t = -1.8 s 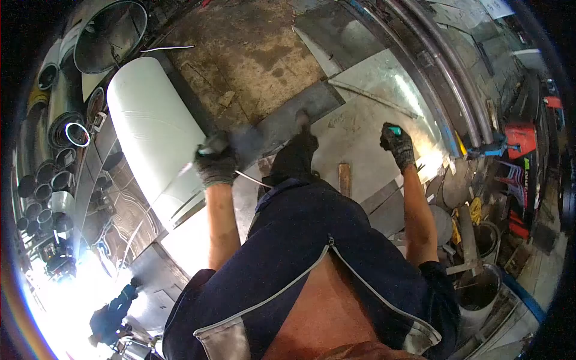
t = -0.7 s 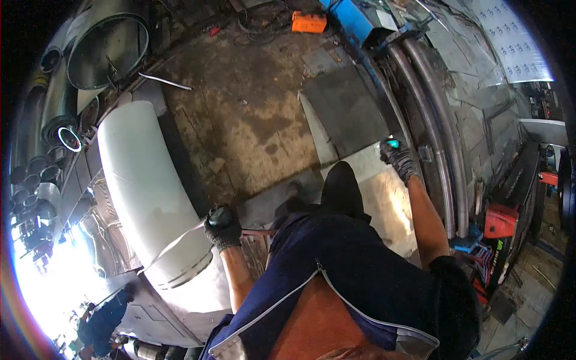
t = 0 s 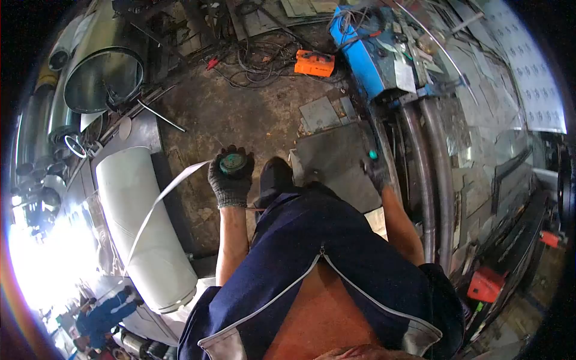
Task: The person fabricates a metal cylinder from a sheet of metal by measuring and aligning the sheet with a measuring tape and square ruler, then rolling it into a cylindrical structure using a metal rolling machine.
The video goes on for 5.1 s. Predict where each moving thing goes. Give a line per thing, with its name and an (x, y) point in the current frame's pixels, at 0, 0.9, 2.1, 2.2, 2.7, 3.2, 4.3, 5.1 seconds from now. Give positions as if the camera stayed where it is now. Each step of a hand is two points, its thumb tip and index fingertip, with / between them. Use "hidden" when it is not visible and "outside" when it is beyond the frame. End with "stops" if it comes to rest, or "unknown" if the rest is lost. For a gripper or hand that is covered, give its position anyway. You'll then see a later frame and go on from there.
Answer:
green and black tape measure: (232, 163) (228, 65) (263, 19) (262, 16) (258, 7) (262, 18) (250, 65) (218, 234)
teal marker pen: (373, 155) (311, 52) outside outside outside (247, 8) (155, 140) (123, 208)
small orange welding machine: (315, 63) (310, 59) outside outside stops
left hand: (219, 156)/(224, 150) (223, 64)/(227, 65) (262, 19)/(264, 24) (255, 16)/(258, 19) (250, 8)/(253, 9) (250, 25)/(253, 20) (245, 73)/(255, 78) (235, 217)/(244, 214)
right hand: (363, 157)/(366, 156) (309, 52)/(312, 52) outside outside outside (247, 11)/(252, 14) (158, 144)/(164, 145) (123, 217)/(130, 217)

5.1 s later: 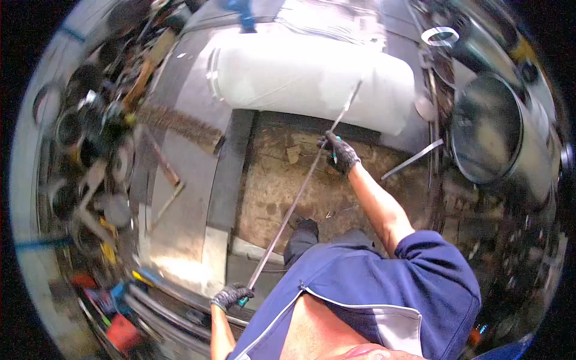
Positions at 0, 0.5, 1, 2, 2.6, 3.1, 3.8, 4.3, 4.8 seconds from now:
green and black tape measure: (242, 298) (241, 238) (342, 205) (385, 77) hidden hidden hidden hidden (419, 78)
teal marker pen: (337, 139) (362, 157) (432, 165) (426, 38) (401, 29) (382, 33) (374, 29) (368, 31) (372, 46)
white-backed sheet metal roll: (311, 81) (311, 81) (311, 81) (316, 83) (322, 78) (321, 83) (323, 75) (325, 78) (327, 86)
left hand: (253, 293)/(253, 291) (245, 238)/(246, 240) (349, 194)/(350, 200) (395, 70)/(381, 78) (404, 84)/(407, 86) (410, 94)/(407, 93) (402, 65)/(397, 71) (405, 72)/(399, 77) (421, 77)/(413, 75)
right hand: (326, 133)/(321, 139) (356, 147)/(347, 155) (426, 164)/(423, 173) (420, 40)/(419, 45) (402, 35)/(403, 39) (386, 39)/(382, 40) (377, 29)/(376, 34) (371, 32)/(366, 35) (371, 53)/(366, 49)

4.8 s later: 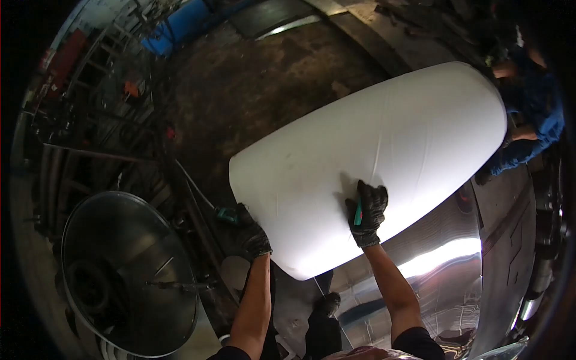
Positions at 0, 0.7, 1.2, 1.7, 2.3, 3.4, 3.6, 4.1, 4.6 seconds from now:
green and black tape measure: (228, 215) (230, 168) (286, 144) (281, 149) (266, 85) outside outside outside outside
teal marker pen: (358, 213) (302, 90) (371, 191) (286, 73) (262, 20) outside outside outside outside
white-backed sheet metal roll: (369, 162) (335, 136) (347, 125) (335, 66) (282, 19) outside outside outside outside
left hand: (227, 227)/(240, 207) (226, 167)/(248, 146) (298, 142)/(269, 121) (290, 139)/(266, 122) (268, 65)/(250, 54) outside outside outside outside
right hand: (350, 199)/(363, 180) (290, 87)/(298, 79) (362, 177)/(372, 158) (279, 69)/(284, 57) (258, 19)/(261, 12) outside outside outside outside

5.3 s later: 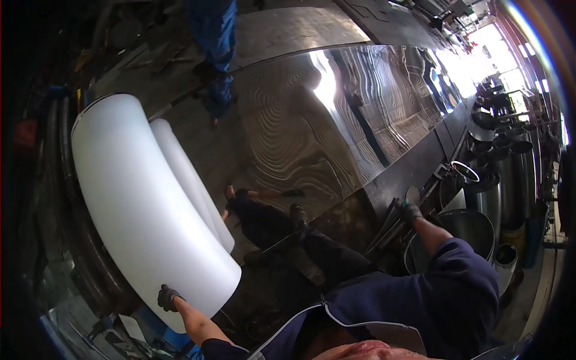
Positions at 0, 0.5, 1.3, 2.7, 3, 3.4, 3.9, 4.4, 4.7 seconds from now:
green and black tape measure: (166, 292) (183, 277) (215, 248) hidden (261, 131) (261, 131) (294, 121) (304, 101) (311, 48)
teal marker pen: (405, 204) (395, 201) (397, 214) (377, 180) (367, 174) (353, 180) (306, 128) (313, 113) (352, 75)
white-backed sheet metal roll: (144, 216) (153, 211) (160, 192) (150, 171) stops
left hand: (167, 289)/(167, 295) (180, 272)/(180, 287) (215, 276)/(206, 277) (211, 197)/(211, 203) (224, 175)/(222, 177) (270, 134)/(265, 134) (294, 127)/(290, 127) (303, 109)/(303, 112) (300, 55)/(306, 61)
right hand: (394, 212)/(399, 207) (386, 204)/(387, 212) (389, 212)/(390, 222) (358, 187)/(357, 184) (351, 181)/(349, 182) (341, 179)/(341, 186) (300, 126)/(298, 131) (307, 112)/(304, 118) (346, 72)/(344, 79)

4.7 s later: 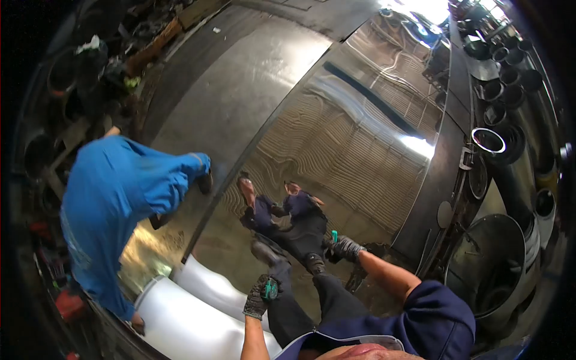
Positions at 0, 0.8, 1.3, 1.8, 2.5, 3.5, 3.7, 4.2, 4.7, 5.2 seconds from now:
green and black tape measure: (270, 289) (128, 110) (140, 74) outside outside outside outside outside outside outside
teal marker pen: (335, 236) (332, 158) (312, 73) outside (320, 26) outside outside hidden hidden hidden
left hand: (263, 280)/(274, 280) (142, 111)/(148, 115) (145, 74)/(145, 80) (187, 28)/(184, 35) outside outside outside outside outside outside
right hand: (325, 241)/(326, 250) (316, 154)/(315, 173) (298, 71)/(303, 84) outside/(310, 1) (316, 22)/(310, 24) outside outside outside outside outside

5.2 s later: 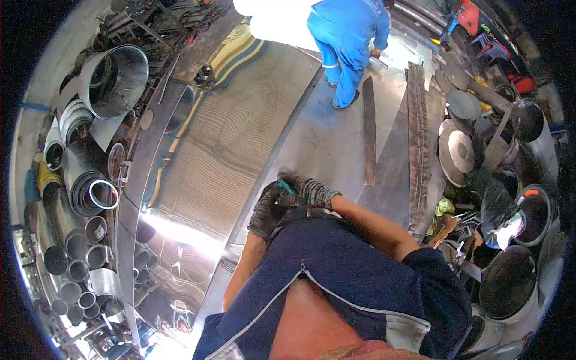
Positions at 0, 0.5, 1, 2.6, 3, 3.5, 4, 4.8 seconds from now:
green and black tape measure: (284, 188) (297, 123) (287, 90) (268, 95) (279, 89) (270, 92) (304, 26) (285, 74)
left hand: (275, 189)/(282, 182) (289, 115)/(295, 115) (278, 83)/(286, 85) (185, 169)/(187, 166) (179, 256)/(183, 250) (225, 137)/(230, 126) (187, 187)/(196, 180) (260, 121)/(259, 119)
right hand: (282, 204)/(282, 183) (298, 131)/(300, 117) (286, 96)/(288, 86) (279, 99)/(266, 98) (289, 92)/(281, 96) (271, 95)/(268, 99) (310, 35)/(310, 41) (279, 78)/(285, 76)

